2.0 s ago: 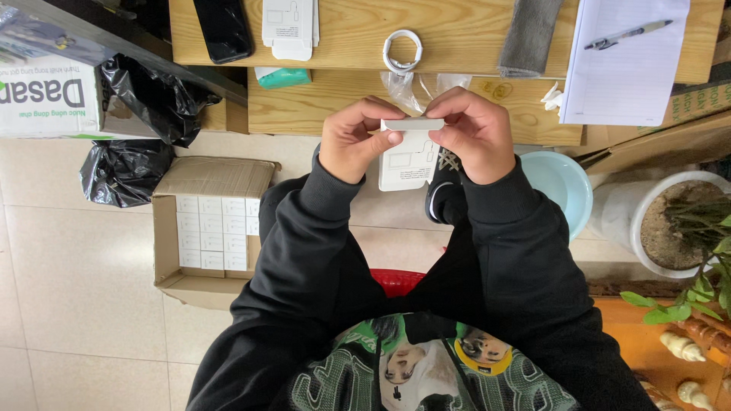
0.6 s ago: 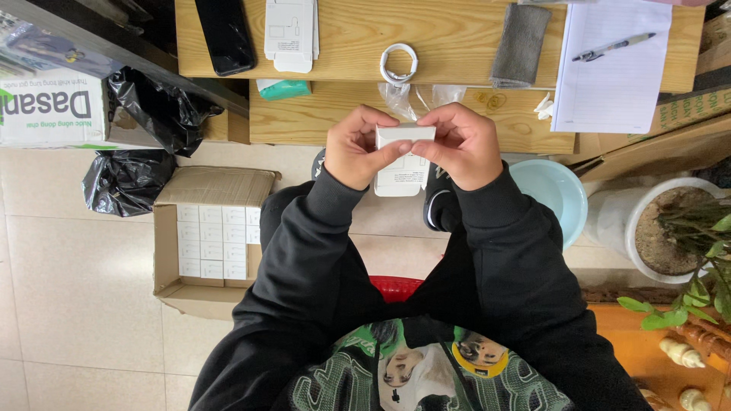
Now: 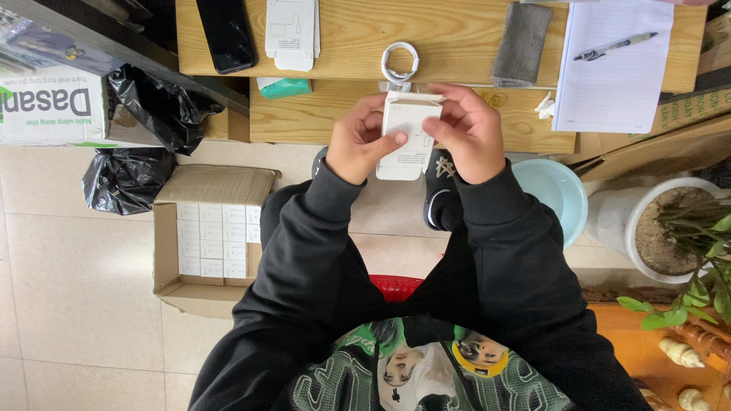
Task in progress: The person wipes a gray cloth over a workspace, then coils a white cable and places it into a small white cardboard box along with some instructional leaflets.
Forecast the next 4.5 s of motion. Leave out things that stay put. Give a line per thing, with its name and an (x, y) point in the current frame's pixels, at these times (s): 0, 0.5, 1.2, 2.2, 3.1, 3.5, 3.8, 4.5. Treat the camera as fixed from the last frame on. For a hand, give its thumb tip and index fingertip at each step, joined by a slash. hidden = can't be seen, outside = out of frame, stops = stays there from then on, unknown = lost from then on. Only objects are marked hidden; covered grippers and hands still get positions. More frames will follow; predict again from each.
small white cardboard box: (408, 135) (405, 116) (416, 114) (408, 152) (402, 158) (401, 156) (405, 147) (406, 153)
left hand: (413, 134)/(399, 99) (407, 126)/(396, 115) (412, 132)/(405, 115) (400, 130)/(381, 104) (410, 142)/(401, 124) (406, 140)/(396, 121) (411, 142)/(400, 104) (415, 138)/(403, 117)
right hand: (422, 122)/(428, 90) (420, 112)/(420, 124) (431, 112)/(442, 75) (421, 126)/(435, 99) (408, 141)/(413, 122) (407, 140)/(410, 120) (420, 121)/(417, 110) (422, 125)/(418, 114)

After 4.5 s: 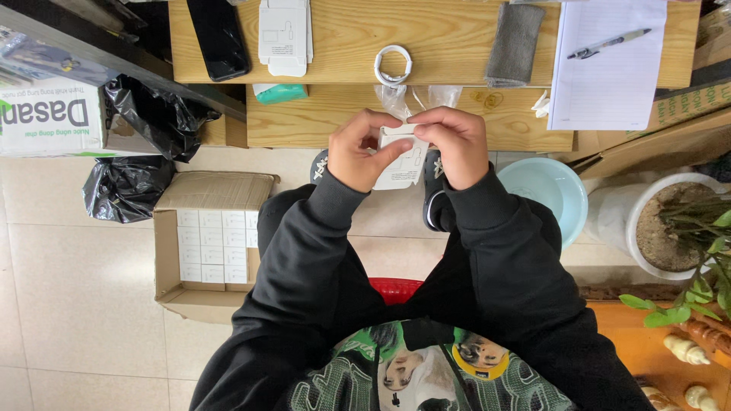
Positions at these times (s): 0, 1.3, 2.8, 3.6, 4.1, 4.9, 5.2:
small white cardboard box: (401, 156) (393, 165) (397, 126) stops
left hand: (409, 142)/(396, 122) (397, 136)/(386, 130) (411, 139)/(401, 103) (414, 148)/(393, 97) (398, 148)/(397, 96) (390, 151)/(413, 102) (389, 150)/(411, 102)
right hand: (416, 129)/(412, 118) (407, 147)/(404, 127) (402, 128)/(417, 111) (401, 135)/(418, 116) (424, 124)/(421, 121) (419, 127)/(416, 116) (418, 128)/(415, 118)

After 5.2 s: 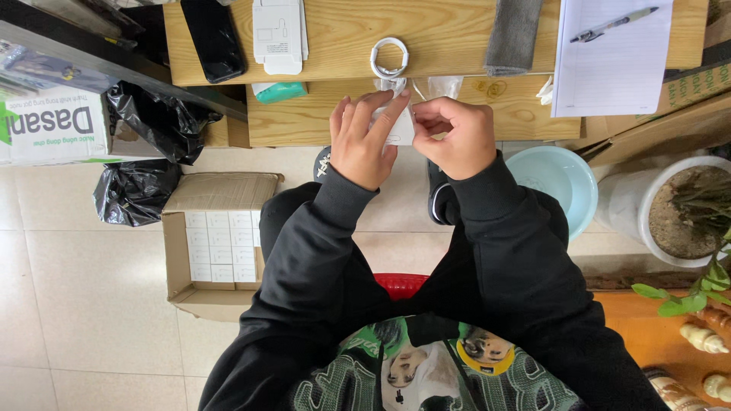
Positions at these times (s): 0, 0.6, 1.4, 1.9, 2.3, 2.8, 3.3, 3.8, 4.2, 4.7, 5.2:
left hand: (388, 145)/(407, 95) (389, 148)/(408, 97) (407, 139)/(384, 86) (402, 135)/(375, 85) (406, 134)/(401, 110) (405, 134)/(399, 109) (409, 138)/(390, 97) (413, 150)/(390, 103) (410, 137)/(381, 96) (392, 131)/(379, 91) (392, 134)/(377, 85)
right hand: (415, 121)/(411, 111) (416, 120)/(411, 109) (420, 129)/(418, 96) (412, 127)/(415, 111) (421, 116)/(424, 111) (417, 117)/(418, 112) (400, 127)/(406, 110) (400, 139)/(413, 119) (415, 132)/(418, 122) (423, 127)/(412, 115) (412, 108)/(418, 113)

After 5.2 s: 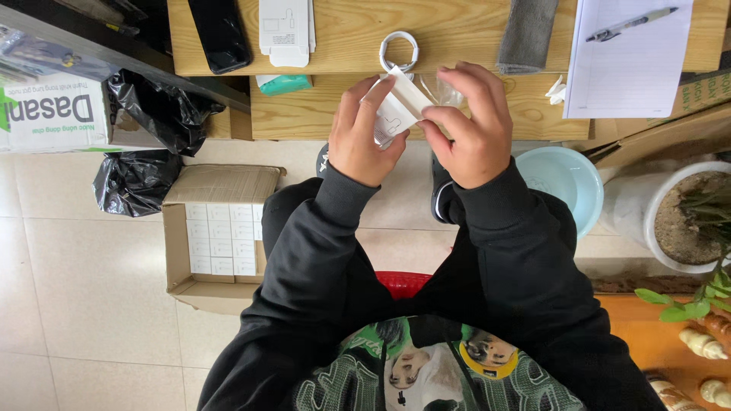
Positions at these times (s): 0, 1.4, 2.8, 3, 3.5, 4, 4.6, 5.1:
small white cardboard box: (397, 108) (409, 115) (400, 123) (402, 124) (404, 129) (399, 125) (417, 129) (405, 137)
left hand: (401, 131)/(388, 80) (426, 136)/(396, 93) (414, 138)/(403, 90) (417, 142)/(400, 92) (420, 143)/(405, 102) (418, 137)/(404, 102) (412, 128)/(395, 93) (384, 110)/(387, 99)
right hand: (423, 105)/(430, 111) (436, 110)/(441, 104) (414, 130)/(415, 109) (408, 133)/(412, 105) (411, 134)/(411, 113) (410, 130)/(412, 112) (433, 111)/(430, 101) (421, 116)/(422, 89)

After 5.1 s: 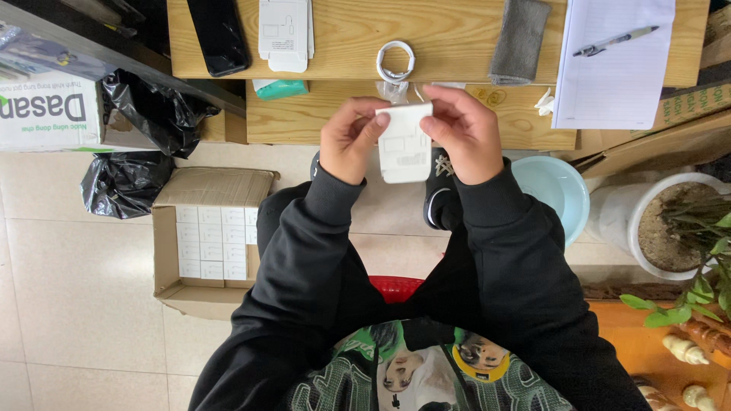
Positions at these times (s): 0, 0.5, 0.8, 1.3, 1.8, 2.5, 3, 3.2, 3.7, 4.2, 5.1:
small white cardboard box: (404, 142) (418, 106) (423, 126) (403, 127) (405, 146) (410, 176) (407, 179) (406, 180) (405, 171) (411, 151) (407, 166)
left hand: (384, 115)/(387, 104) (402, 136)/(378, 86) (412, 154)/(416, 100) (409, 131)/(383, 90) (409, 146)/(387, 132) (418, 157)/(394, 160) (421, 163)/(390, 165) (419, 163)/(390, 168) (415, 157)/(388, 160) (417, 149)/(396, 104) (402, 127)/(402, 127)
right hand: (420, 121)/(422, 96) (444, 107)/(456, 77) (428, 129)/(434, 83) (414, 123)/(433, 94) (412, 132)/(421, 128) (416, 144)/(430, 159) (411, 152)/(422, 169) (410, 156)/(424, 172) (408, 153)/(427, 160) (421, 124)/(427, 97) (409, 130)/(408, 128)

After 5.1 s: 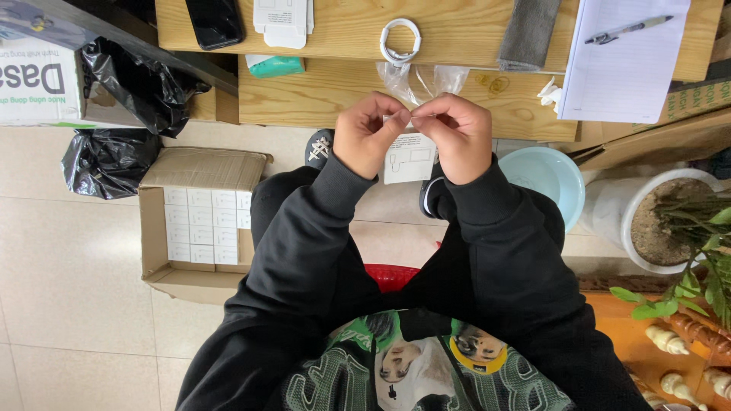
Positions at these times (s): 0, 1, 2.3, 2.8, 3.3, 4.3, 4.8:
small white cardboard box: (409, 154) (404, 140) (405, 130) (405, 127) (409, 141) (411, 139) (396, 140)
left hand: (405, 113)/(405, 113) (402, 117)/(400, 107) (415, 126)/(396, 95) (407, 120)/(395, 98) (412, 137)/(400, 103) (397, 139)/(423, 108) (398, 129)/(401, 103)
right hand: (413, 116)/(412, 113) (419, 114)/(416, 106) (424, 104)/(425, 101) (411, 122)/(422, 105) (417, 120)/(428, 98) (422, 133)/(435, 107) (379, 174)/(409, 91)

